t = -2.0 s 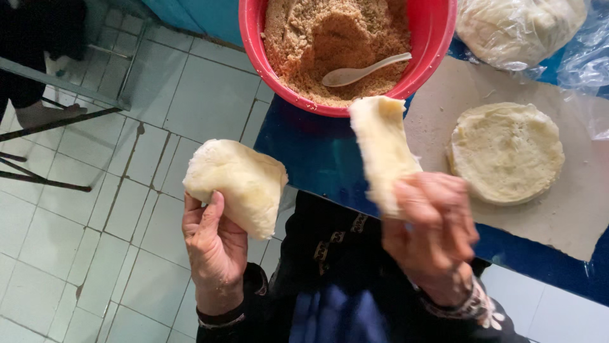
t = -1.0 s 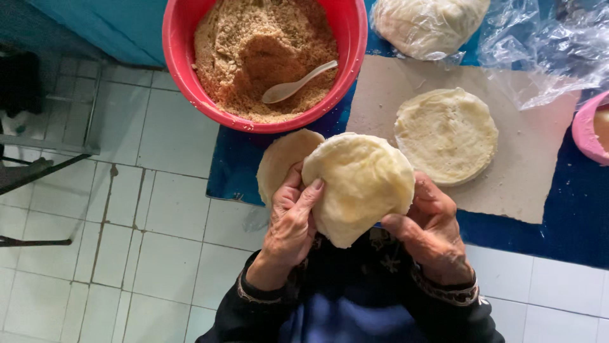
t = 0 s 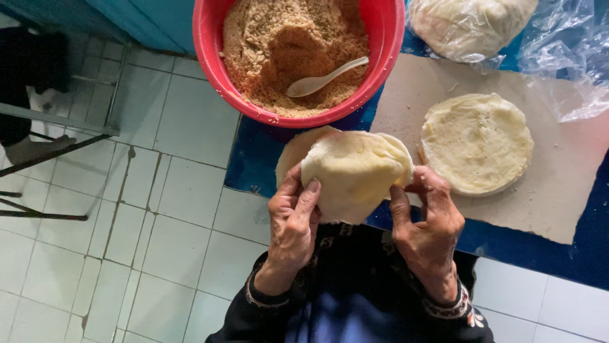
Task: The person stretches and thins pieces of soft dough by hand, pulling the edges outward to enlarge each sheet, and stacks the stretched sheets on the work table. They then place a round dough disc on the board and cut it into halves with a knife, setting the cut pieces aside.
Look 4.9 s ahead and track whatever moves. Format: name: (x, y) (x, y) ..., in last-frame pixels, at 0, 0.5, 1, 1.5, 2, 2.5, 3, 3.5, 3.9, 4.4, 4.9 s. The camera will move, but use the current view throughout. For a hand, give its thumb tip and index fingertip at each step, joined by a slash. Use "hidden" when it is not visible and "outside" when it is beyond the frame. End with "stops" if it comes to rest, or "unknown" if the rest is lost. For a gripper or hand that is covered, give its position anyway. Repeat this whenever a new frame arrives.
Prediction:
bunch of round dough sheets: (355, 174) (389, 174) (388, 178) (447, 204) (382, 157) (312, 164) stops
bunch of round dough sheets: (300, 152) (300, 152) (300, 152) (328, 176) (219, 218) (364, 173) (388, 181) (400, 182) (398, 179) (389, 182) (402, 190)
left hand: (315, 185)/(319, 161) (376, 235)/(384, 196) (379, 228)/(377, 201) (318, 185)/(293, 158) (220, 224)/(180, 201) (355, 189)/(356, 161) (372, 205)/(371, 176) (377, 207)/(380, 189) (387, 220)/(381, 193) (372, 206)/(367, 188) (377, 209)/(378, 201)
right hand: (396, 189)/(414, 171) (386, 223)/(388, 201) (387, 231)/(385, 206) (457, 250)/(464, 218) (362, 203)/(371, 193) (374, 213)/(391, 187) (390, 219)/(393, 203) (390, 212)/(400, 199) (400, 214)/(398, 208) (383, 219)/(388, 212) (398, 212)/(405, 200)

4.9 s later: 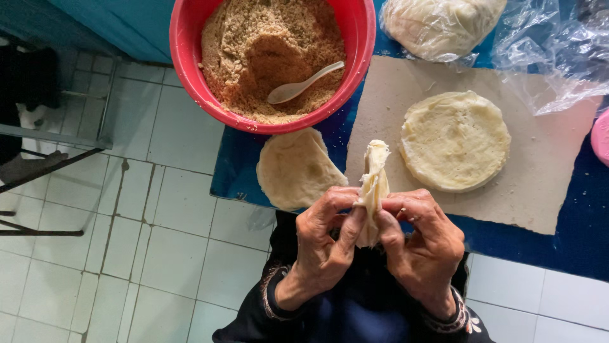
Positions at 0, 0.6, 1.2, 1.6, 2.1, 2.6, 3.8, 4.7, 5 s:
bunch of round dough sheets: (373, 191) (364, 193) (363, 189) (370, 198) (381, 211) (369, 211) (389, 220) (396, 224) (375, 229)
left hand: (361, 210)/(363, 202) (365, 208)/(357, 195) (359, 203)/(351, 189) (360, 208)/(360, 189) (381, 238)/(378, 221) (359, 198)/(355, 189) (391, 236)/(389, 198) (377, 224)/(376, 207) (359, 214)/(352, 196)
right hand: (383, 212)/(388, 200) (384, 214)/(379, 211) (375, 211)/(374, 206) (402, 215)/(394, 203) (391, 240)/(403, 220) (395, 229)/(391, 216) (403, 228)/(408, 208) (434, 230)/(423, 218) (443, 221)/(424, 209)

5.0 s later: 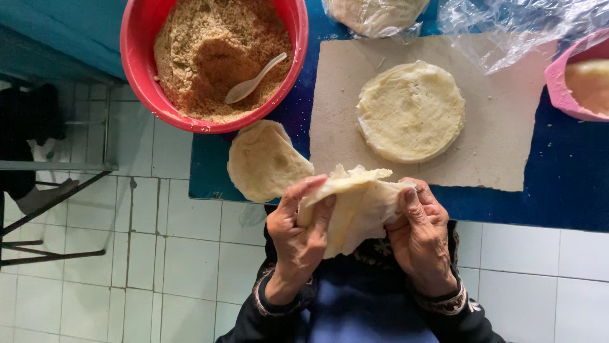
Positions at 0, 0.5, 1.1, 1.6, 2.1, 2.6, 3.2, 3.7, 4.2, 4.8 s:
bunch of round dough sheets: (347, 210) (369, 201) (308, 188) (300, 161) (304, 162) (307, 160) (316, 153) (321, 159) (317, 159) (324, 162)
thin dough sheet: hidden hidden (393, 206) (514, 98) (410, 102) (414, 111) stops
left hand: (330, 197)/(321, 181) (346, 216)/(342, 203) (282, 171)/(275, 155) (277, 141)/(264, 127) (284, 146)/(270, 131) (274, 158)/(290, 134) (314, 173)/(302, 134) (309, 155)/(315, 145) (317, 165)/(313, 140) (315, 150)/(318, 137)
right hand: (414, 193)/(397, 183) (377, 214)/(385, 186) (428, 199)/(420, 185) (520, 77)/(516, 76) (401, 127)/(395, 117) (358, 160)/(358, 145) (329, 163)/(329, 158) (342, 152)/(331, 150) (329, 162)/(333, 156) (337, 159)/(333, 163)

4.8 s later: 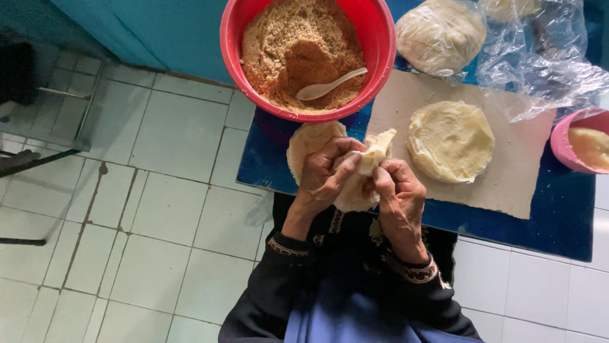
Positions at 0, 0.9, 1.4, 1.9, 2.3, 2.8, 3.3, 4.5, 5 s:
left hand: (356, 158)/(361, 148) (364, 163)/(360, 148) (364, 161)/(361, 147) (359, 155)/(356, 141) (359, 152)/(361, 145) (369, 175)/(360, 144) (362, 166)/(356, 141) (349, 163)/(342, 123) (361, 181)/(324, 140)
right hand: (380, 169)/(372, 173) (378, 162)/(385, 154) (386, 145)/(387, 137) (368, 168)/(372, 161) (385, 156)/(380, 154) (388, 145)/(384, 136) (362, 195)/(368, 183) (400, 145)/(398, 142) (411, 157)/(407, 154)

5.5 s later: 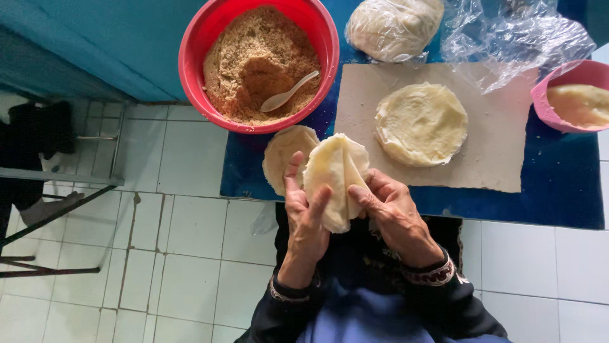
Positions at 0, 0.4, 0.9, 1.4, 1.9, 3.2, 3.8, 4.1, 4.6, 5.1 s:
bunch of round dough sheets: (334, 181) (335, 197) (318, 199) (309, 183) (311, 184) (317, 168) (322, 180) (328, 183) (323, 189) (328, 197)
thin dough sheet: hidden (379, 179) (416, 188) (504, 79) (421, 117) (422, 122) stops
left hand: (327, 185)/(301, 151) (317, 194)/(321, 168) (293, 192)/(310, 172) (289, 173)/(303, 142) (293, 176)/(302, 142) (318, 195)/(310, 176) (323, 208)/(313, 187) (337, 225)/(330, 206) (316, 209)/(313, 192) (314, 206)/(322, 200)
right hand: (355, 186)/(349, 175) (395, 182)/(385, 168) (454, 179)/(436, 164) (487, 88)/(491, 82) (402, 149)/(407, 133) (330, 210)/(332, 192) (343, 209)/(340, 206) (339, 208)/(340, 196) (331, 218)/(329, 207) (335, 217)/(334, 209)

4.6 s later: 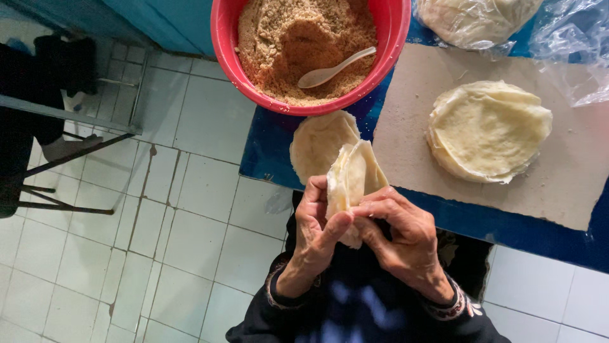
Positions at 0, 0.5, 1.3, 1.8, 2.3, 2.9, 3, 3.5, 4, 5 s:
bunch of round dough sheets: (353, 187) (356, 196) (369, 198) (364, 200) (361, 203) (341, 217) (343, 219) (352, 218) (352, 227) (337, 157)
left hand: (343, 208)/(341, 187) (339, 202)/(348, 196) (366, 216)/(364, 210) (361, 223)/(360, 207) (365, 222)/(360, 212) (334, 200)/(332, 193) (330, 196)/(330, 194) (332, 203)/(328, 192) (339, 211)/(340, 204) (311, 123)/(318, 113)
right hand: (356, 220)/(357, 209) (362, 220)/(362, 211) (378, 218)/(383, 210) (381, 216)/(380, 215) (372, 217)/(372, 199) (360, 228)/(358, 213) (367, 228)/(363, 209) (396, 210)/(380, 198) (388, 222)/(376, 214) outside

